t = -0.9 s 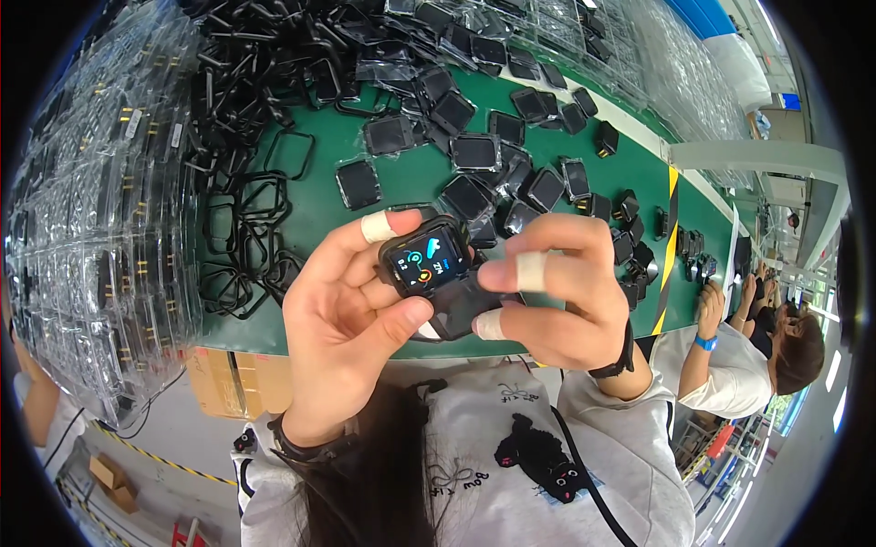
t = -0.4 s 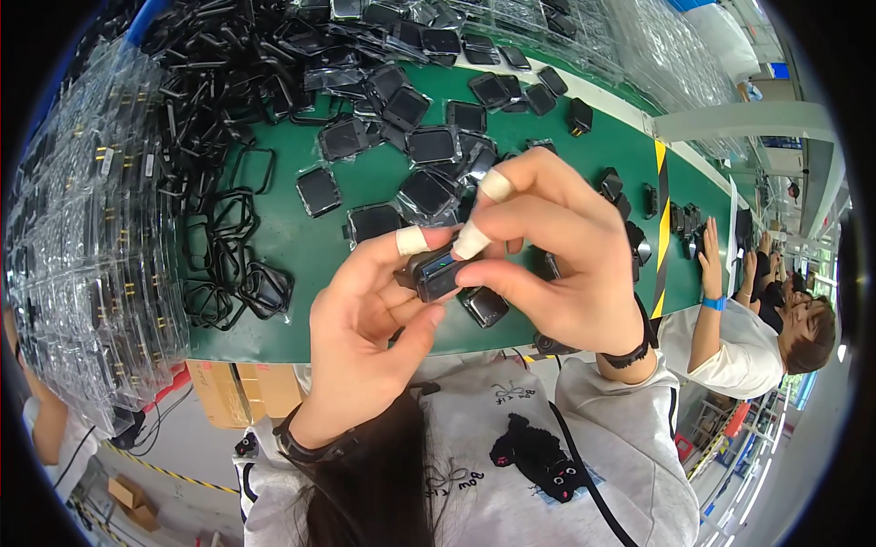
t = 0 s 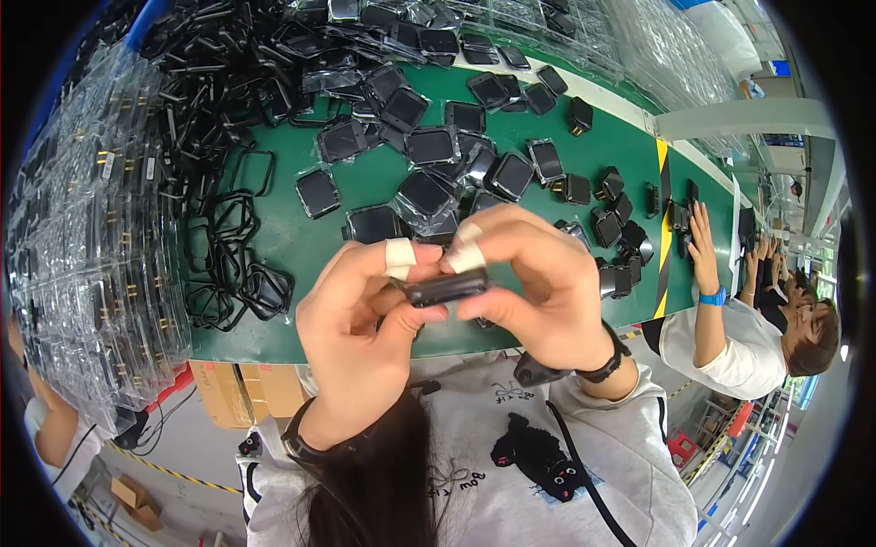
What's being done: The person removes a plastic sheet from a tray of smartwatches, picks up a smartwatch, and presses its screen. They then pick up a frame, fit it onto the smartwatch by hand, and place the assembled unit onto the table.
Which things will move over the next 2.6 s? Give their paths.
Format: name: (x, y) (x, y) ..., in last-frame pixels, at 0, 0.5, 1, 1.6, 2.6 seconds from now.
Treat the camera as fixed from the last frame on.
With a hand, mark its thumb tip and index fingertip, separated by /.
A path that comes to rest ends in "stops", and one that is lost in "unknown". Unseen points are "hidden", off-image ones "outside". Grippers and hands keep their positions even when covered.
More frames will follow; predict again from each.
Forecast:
black smartwatch with colour display: (446, 289) (457, 295) (513, 268) (452, 264) (314, 259)
black watch frame cover: (448, 289) (457, 297) (513, 268) (452, 264) (314, 259)
left hand: (433, 297)/(424, 252) (445, 304)/(438, 279) (497, 280)/(504, 246) (432, 267)/(444, 211) (327, 291)/(303, 230)
right hand: (455, 302)/(469, 264) (447, 327)/(469, 285) (578, 282)/(604, 245) (518, 256)/(531, 196) (302, 254)/(304, 212)

